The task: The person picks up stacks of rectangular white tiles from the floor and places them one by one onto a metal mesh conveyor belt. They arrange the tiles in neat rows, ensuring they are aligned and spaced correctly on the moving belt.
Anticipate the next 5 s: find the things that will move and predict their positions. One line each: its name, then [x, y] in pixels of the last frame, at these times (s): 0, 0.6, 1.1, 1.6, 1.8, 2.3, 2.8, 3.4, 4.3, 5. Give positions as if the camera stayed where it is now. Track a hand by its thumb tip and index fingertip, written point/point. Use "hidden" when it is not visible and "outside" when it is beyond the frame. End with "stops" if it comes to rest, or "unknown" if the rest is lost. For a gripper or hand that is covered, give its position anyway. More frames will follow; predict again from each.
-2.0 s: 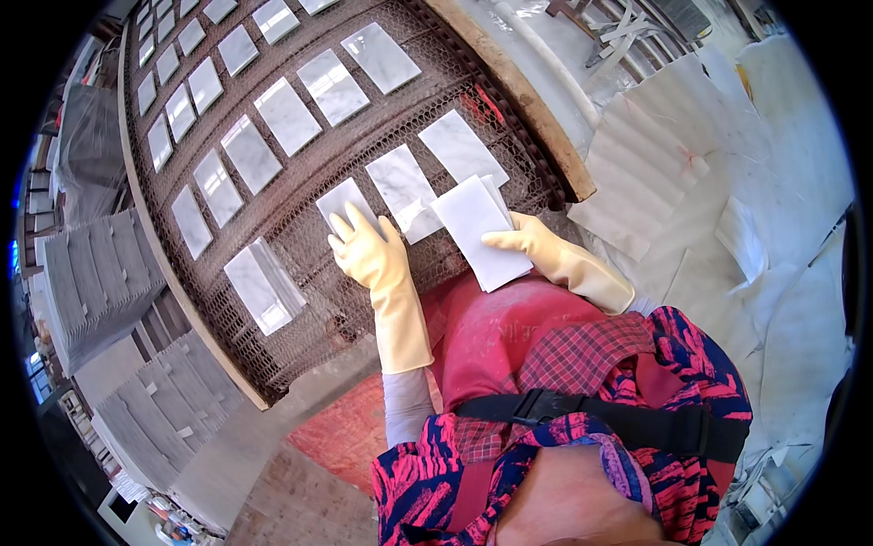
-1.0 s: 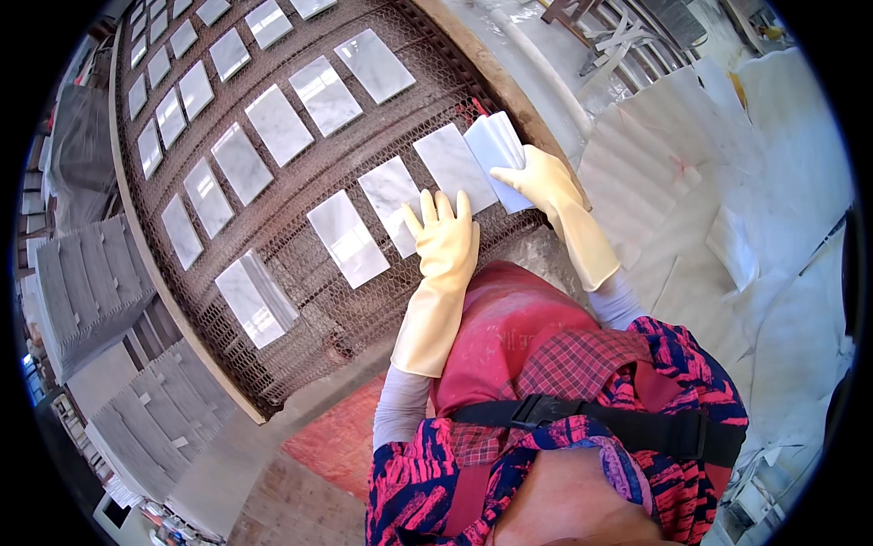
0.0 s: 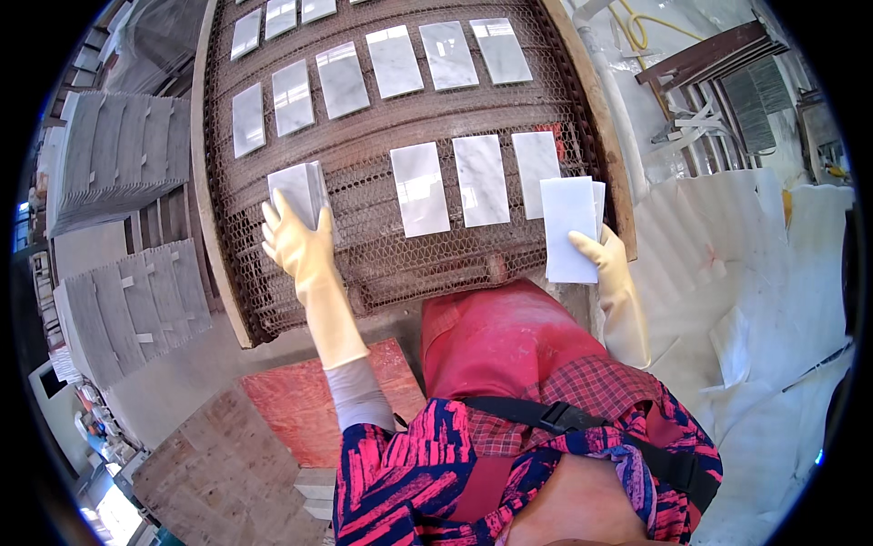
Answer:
stack of white tiles: [572, 228] [544, 247] [543, 249] [539, 250] [538, 248] [535, 247] [534, 246] [538, 247] [541, 240] [540, 237]
stack of white tiles: [297, 199] [286, 204] [413, 278] [405, 277] stops
small stack of white tiles: hidden [321, 198] [321, 198] [315, 188] [313, 186] [367, 188] [360, 181] [320, 190] hidden hidden
left hand: [323, 211]/[275, 191] [320, 214]/[264, 193] [405, 296]/[427, 254] [343, 192]/[299, 168] [338, 192]/[295, 165] [392, 193]/[350, 155] [383, 184]/[332, 158] [344, 190]/[305, 169] [397, 264]/[379, 223] [414, 290]/[417, 240]
right hand: [572, 234]/[570, 224] [536, 255]/[553, 248] [535, 260]/[554, 252] [532, 261]/[551, 248] [530, 261]/[549, 247] [529, 261]/[547, 249] [529, 259]/[547, 246] [531, 258]/[549, 244] [536, 249]/[550, 237] [535, 244]/[548, 232]

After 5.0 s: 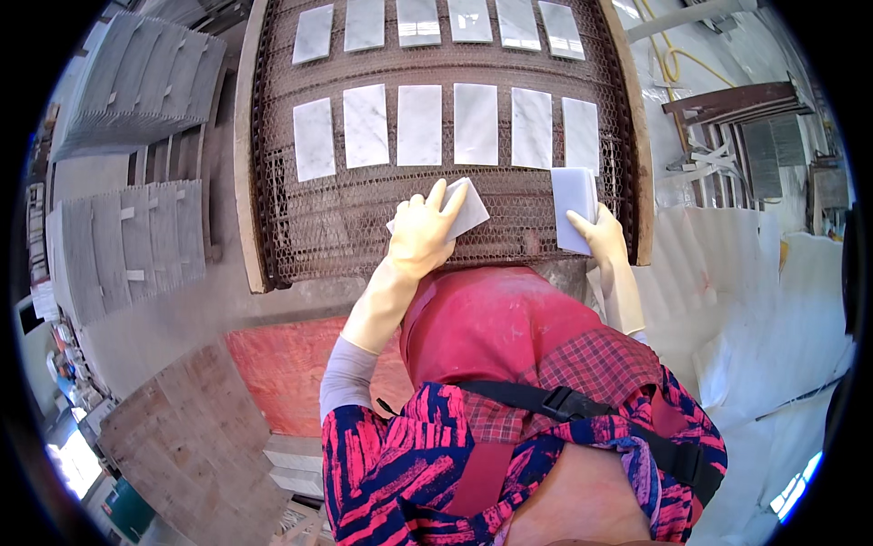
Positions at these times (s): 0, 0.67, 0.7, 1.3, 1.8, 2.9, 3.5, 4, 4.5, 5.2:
stack of white tiles: [574, 209] [580, 207] [581, 205] [434, 230] [395, 248] hidden hidden hidden hidden hidden
stack of white tiles: [445, 213] [331, 252] [331, 252] [330, 252] [309, 285] [348, 283] [549, 270] [571, 240] [551, 209] hidden
left hand: [443, 238]/[459, 183] [352, 259]/[310, 235] [353, 258]/[311, 234] [350, 259]/[308, 232] [326, 278]/[283, 274] [371, 278]/[316, 258] [554, 276]/[516, 222] [568, 234]/[544, 201] [560, 218]/[531, 183] [491, 238]/[473, 207]
right hand: [571, 213]/[580, 207] [576, 209]/[583, 201] [576, 209]/[583, 200] [435, 241]/[432, 231] [398, 255]/[399, 254] [494, 225]/[488, 223] [553, 287]/[529, 250] [579, 241]/[561, 222] [580, 237]/[578, 213] [585, 255]/[585, 234]

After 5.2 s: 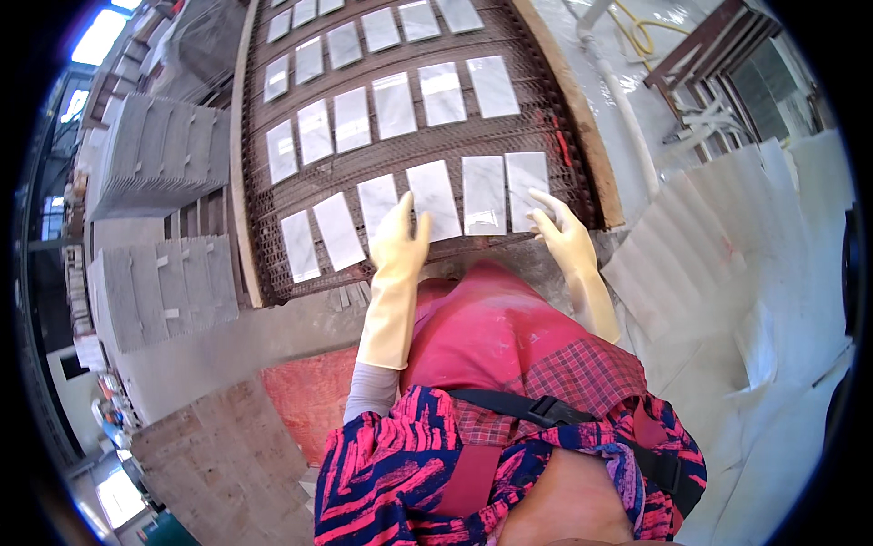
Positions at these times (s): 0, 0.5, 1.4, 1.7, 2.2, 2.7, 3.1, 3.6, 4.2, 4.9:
white marble tile: [434, 201] [434, 201] [434, 201] [434, 201] [434, 201] [436, 187] [441, 184] [420, 199] [420, 187] [420, 187]
white marble tile: [483, 195] [483, 195] [483, 195] [483, 195] [483, 195] [483, 195] [483, 195] [483, 195] [490, 168] [479, 171]
left hand: [427, 217]/[405, 192] [322, 255]/[295, 245] [369, 229]/[339, 211] [353, 245]/[325, 223] [404, 223]/[377, 199] [399, 223]/[372, 196] [403, 228]/[375, 202] [405, 227]/[382, 201] [398, 220]/[369, 195] [446, 222]/[451, 198]
right hand: [534, 214]/[533, 194] [460, 213]/[455, 195] [447, 243]/[441, 224] [458, 242]/[453, 224] [449, 247]/[445, 230] [418, 205]/[430, 158] [424, 197]/[435, 151] [410, 199]/[423, 156] [467, 190]/[482, 154] [464, 197]/[466, 154]

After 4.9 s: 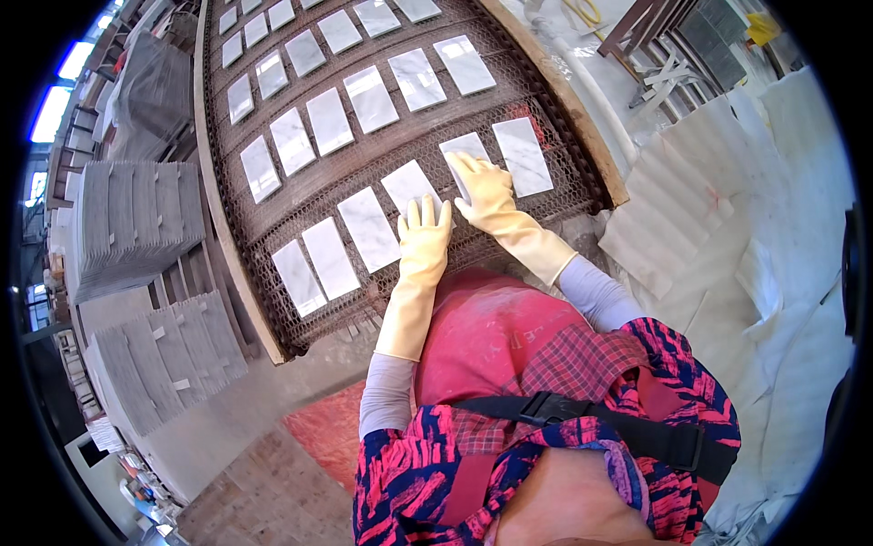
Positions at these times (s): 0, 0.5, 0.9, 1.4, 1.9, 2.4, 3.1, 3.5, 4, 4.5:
white marble tile: [297, 277] [297, 277] [297, 277] [297, 277] [297, 277] [290, 269] [288, 264] [285, 262] [283, 271] [283, 271]
left hand: [444, 227]/[444, 202] [436, 228]/[440, 202] [428, 254]/[418, 222] [423, 270]/[414, 240] [351, 266]/[326, 256] [309, 276]/[283, 270] [302, 271]/[276, 263] [299, 267]/[275, 260] [344, 266]/[318, 253] [345, 262]/[317, 250]
right hand: [458, 198]/[451, 154] [447, 199]/[435, 160] [505, 174]/[518, 137] [504, 172]/[508, 136] [514, 184]/[520, 151] [481, 196]/[479, 162] [488, 215]/[480, 182] [482, 229]/[473, 195] [470, 241]/[460, 209] [467, 244]/[457, 212]

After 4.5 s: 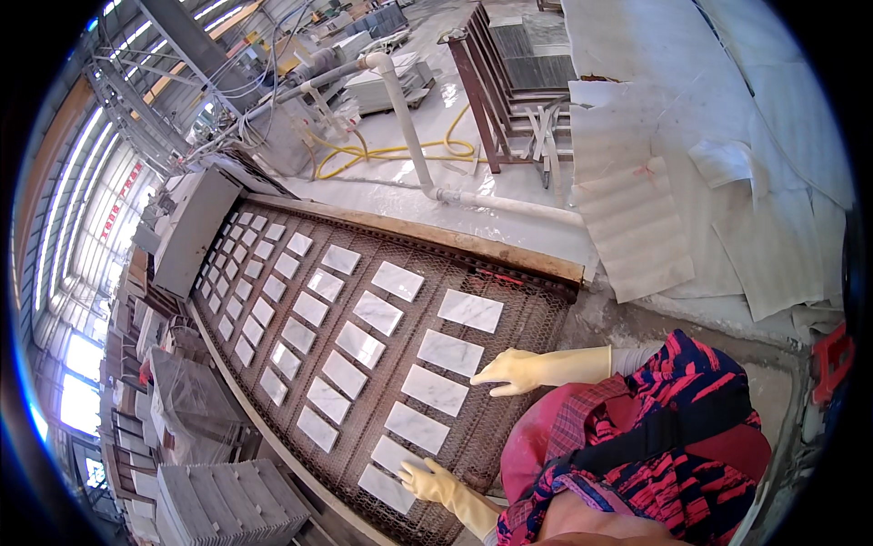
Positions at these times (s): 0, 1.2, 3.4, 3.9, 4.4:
left hand: [427, 462]/[401, 465] [424, 455]/[401, 452] [701, 496]/[697, 500] [674, 524]/[668, 529] [699, 493]/[691, 501]
right hand: [492, 394]/[471, 381] [501, 393]/[478, 380] [632, 529]/[616, 543] [675, 521]/[665, 536] [691, 495]/[682, 510]

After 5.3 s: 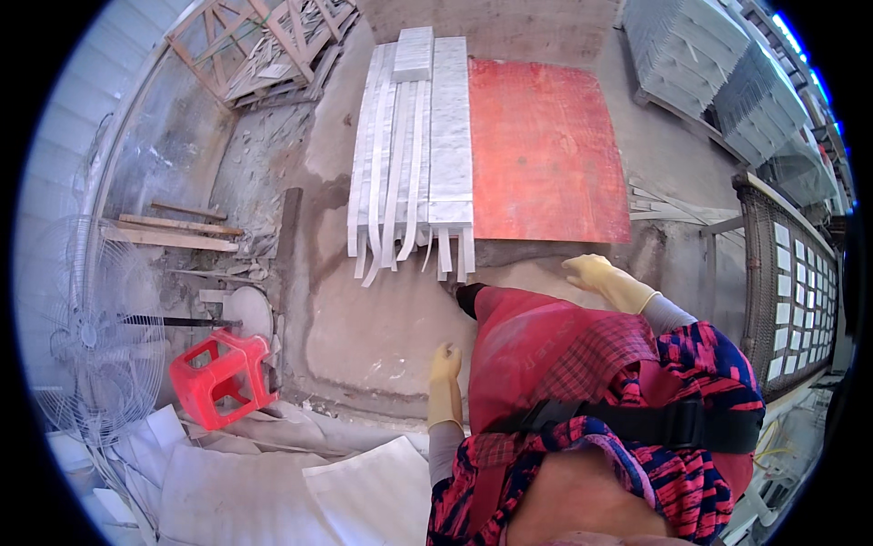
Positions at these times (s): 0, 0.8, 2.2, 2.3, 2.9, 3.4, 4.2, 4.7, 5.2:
stack of white tiles: [412, 72] [412, 72] [412, 72] [412, 72] [412, 72] [421, 71] [420, 81] [408, 94] [371, 84]
left hand: [457, 347]/[447, 341] [341, 362]/[342, 364] [261, 218]/[264, 219] [262, 211]/[265, 212] [354, 107]/[361, 105] [427, 74]/[444, 64] [412, 84]/[432, 71] [398, 88]/[416, 82] [379, 70]/[387, 99]
right hand: [568, 282]/[564, 264] [418, 248]/[421, 240] [335, 179]/[350, 177] [336, 174]/[351, 171] [336, 274]/[340, 290] [299, 177]/[302, 197] [316, 132]/[321, 148] [353, 96]/[362, 110] [383, 70]/[390, 90]

